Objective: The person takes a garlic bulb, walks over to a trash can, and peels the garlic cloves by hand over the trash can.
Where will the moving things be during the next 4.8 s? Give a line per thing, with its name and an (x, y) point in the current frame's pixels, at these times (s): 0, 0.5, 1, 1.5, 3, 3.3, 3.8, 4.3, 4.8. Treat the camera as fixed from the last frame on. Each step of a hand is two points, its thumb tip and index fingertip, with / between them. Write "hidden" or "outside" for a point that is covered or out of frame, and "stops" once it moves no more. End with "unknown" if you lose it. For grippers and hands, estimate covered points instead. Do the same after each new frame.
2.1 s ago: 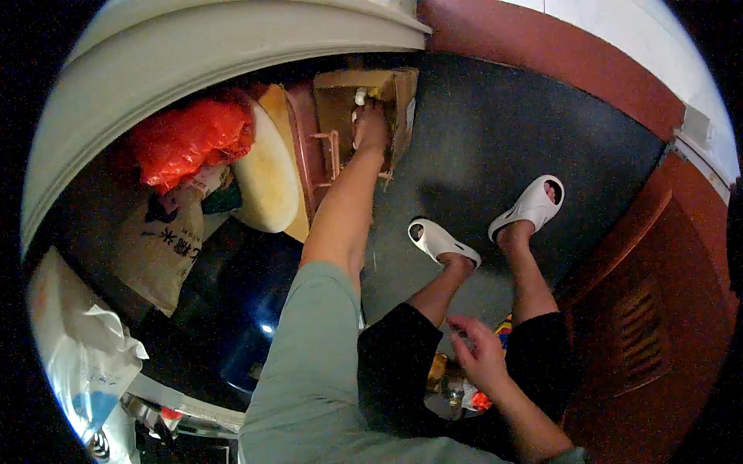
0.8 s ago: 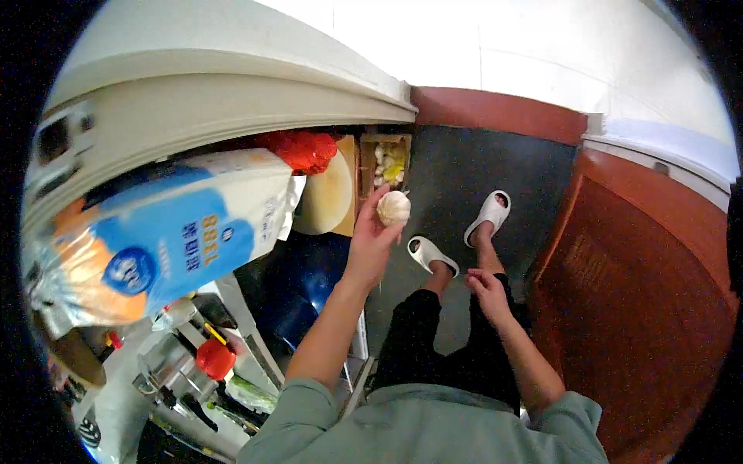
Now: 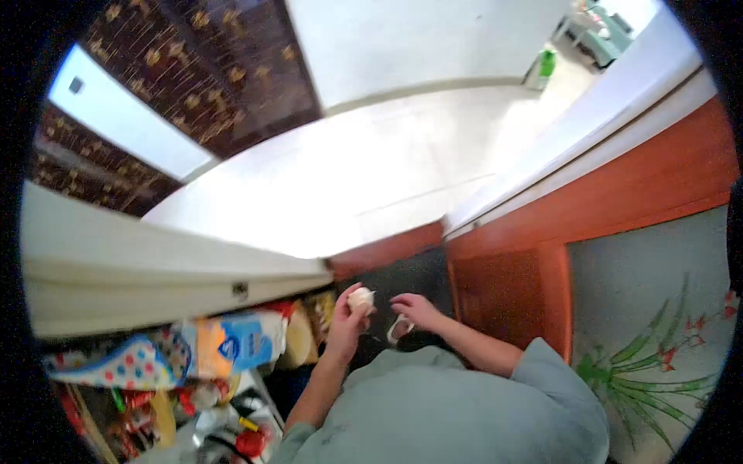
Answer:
garlic bulb: (361, 300) (394, 137) (421, 66) (453, 33) (587, 45) (600, 47) (612, 50) (612, 44) (611, 39)
left hand: (366, 304)/(360, 285) (396, 136)/(398, 129) (424, 63)/(427, 67) (451, 27)/(456, 35) (588, 42)/(588, 48) (601, 44)/(600, 50) (612, 47)/(612, 52) (612, 42)/(612, 46) (611, 37)/(611, 41)
right hand: (394, 307)/(393, 304) (411, 208)/(411, 207) (437, 140)/(437, 145) (475, 67)/(471, 72) (591, 82)/(591, 86) (593, 115)/(592, 119) (621, 102)/(621, 103) (619, 86)/(618, 88) (622, 84)/(621, 87)

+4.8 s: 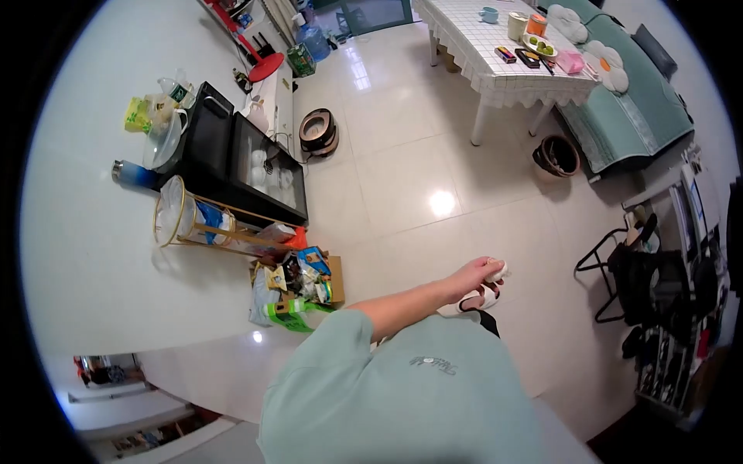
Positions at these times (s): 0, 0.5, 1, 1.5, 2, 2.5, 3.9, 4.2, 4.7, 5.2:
garlic bulb: (498, 270) (530, 210) (554, 142) (568, 128) (581, 120) (590, 115) (564, 149) stops
left hand: (501, 261)/(503, 271) (532, 198)/(535, 210) (555, 131)/(557, 143) (571, 122)/(573, 131) (582, 113)/(583, 123) (591, 109)/(591, 119) (561, 144)/(567, 152) (557, 143)/(561, 150) (565, 153)/(561, 147) (565, 153)/(562, 145)
right hand: (508, 371)/(509, 369) (583, 280)/(582, 279) (587, 246)/(585, 248) (597, 217)/(595, 218) (607, 183)/(603, 187) (597, 131)/(590, 135) (568, 149)/(567, 149) (567, 149)/(565, 151) (569, 153)/(569, 151) (563, 145)/(559, 148)

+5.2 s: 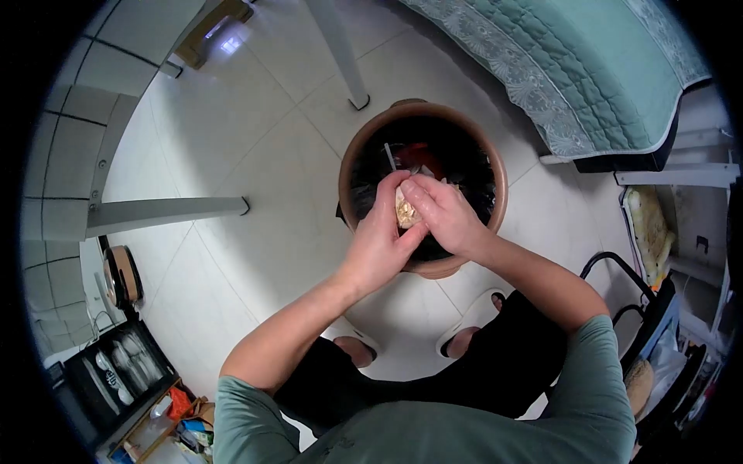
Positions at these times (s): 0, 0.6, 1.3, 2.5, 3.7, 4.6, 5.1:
garlic bulb: (407, 205) (418, 201) (410, 192) (395, 183) (384, 188) (394, 198) (389, 193)
left hand: (425, 220)/(407, 176) (415, 205)/(417, 176) (406, 188)/(411, 162) (380, 183)/(384, 158) (377, 185)/(391, 170) (375, 182)/(412, 207) (383, 180)/(396, 175)
right hand: (408, 186)/(399, 190) (428, 171)/(412, 190) (419, 187)/(415, 170) (435, 187)/(433, 179) (431, 194)/(428, 194) (403, 188)/(388, 178) (433, 175)/(437, 179)

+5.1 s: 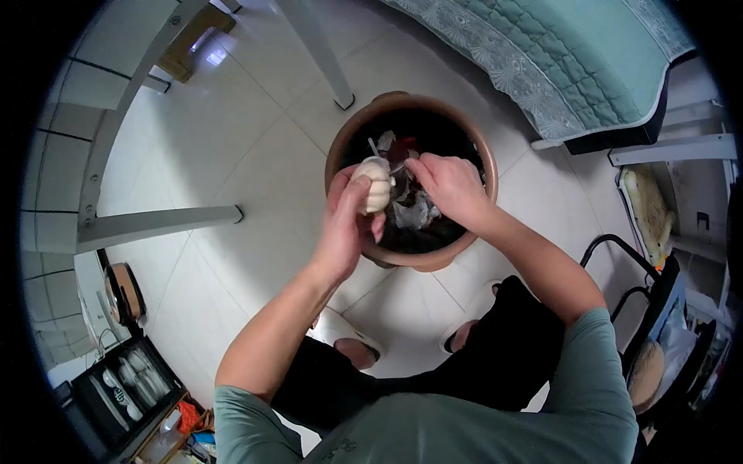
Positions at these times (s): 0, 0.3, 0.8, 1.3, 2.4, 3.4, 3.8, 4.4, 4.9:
garlic bulb: (371, 186) (387, 190) (394, 200) (394, 197) (393, 195) (388, 199) (392, 207) (392, 204) (385, 214)
left hand: (363, 172)/(378, 167) (391, 193)/(382, 180) (409, 214)/(390, 179) (400, 206)/(381, 173) (404, 211)/(382, 160) (406, 220)/(389, 174) (401, 229)/(376, 165) (399, 224)/(372, 163) (388, 228)/(372, 165)
right hand: (417, 166)/(423, 169) (421, 180)/(430, 176) (388, 181)/(386, 182) (399, 167)/(383, 185) (398, 166)/(388, 180) (405, 193)/(411, 185) (389, 189)/(389, 188) (399, 181)/(391, 186) (392, 206)/(390, 198)

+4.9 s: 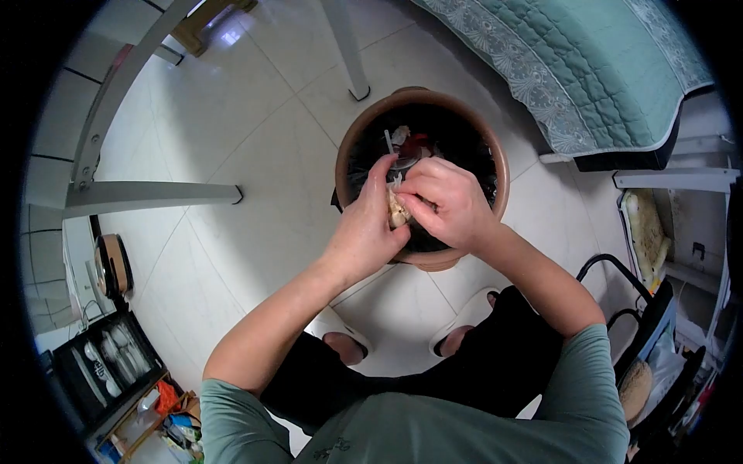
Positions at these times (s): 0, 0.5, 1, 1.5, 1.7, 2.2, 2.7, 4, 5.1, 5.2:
garlic bulb: (398, 206) (397, 207) (403, 200) (399, 194) (397, 193) (385, 185) (387, 192) (383, 192) stops
left hand: (399, 222)/(390, 155) (394, 223)/(390, 158) (395, 222)/(394, 154) (401, 218)/(385, 151) (420, 209)/(394, 175) (411, 190)/(398, 165) (410, 190)/(399, 187) (406, 204)/(388, 170) (409, 204)/(391, 168) (406, 195)/(390, 172)
right hand: (408, 198)/(406, 191) (408, 196)/(407, 191) (413, 183)/(415, 180) (409, 180)/(409, 179) (413, 178)/(409, 178) (430, 159)/(413, 154) (413, 207)/(408, 194) (443, 184)/(441, 176) (429, 174)/(439, 177) (428, 177)/(436, 175)

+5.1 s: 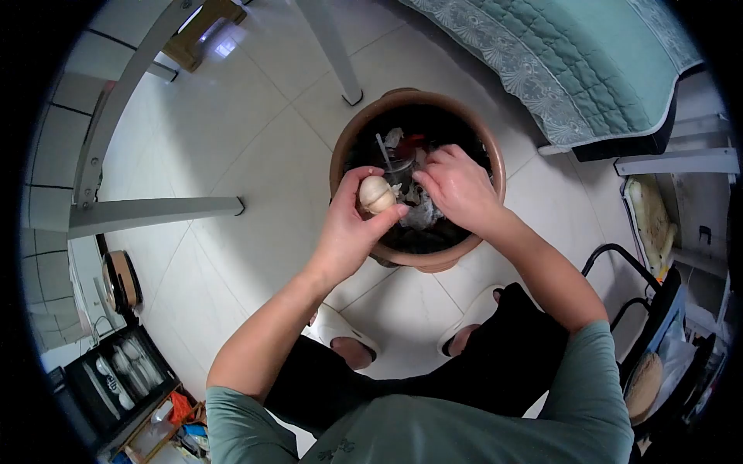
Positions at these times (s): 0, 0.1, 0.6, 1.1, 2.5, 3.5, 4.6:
garlic bulb: (376, 195) (372, 196) (379, 194) (391, 189) (387, 198) (398, 191) (381, 187)
left hand: (401, 207)/(382, 173) (397, 199)/(381, 176) (355, 164)/(394, 193) (364, 169)/(393, 212) (407, 207)/(391, 171) (421, 205)/(403, 165) (403, 200)/(377, 160)
right hand: (422, 176)/(432, 178) (421, 178)/(429, 176) (390, 196)/(387, 183) (405, 176)/(391, 174) (399, 193)/(385, 171) (411, 179)/(396, 149) (424, 156)/(405, 151)

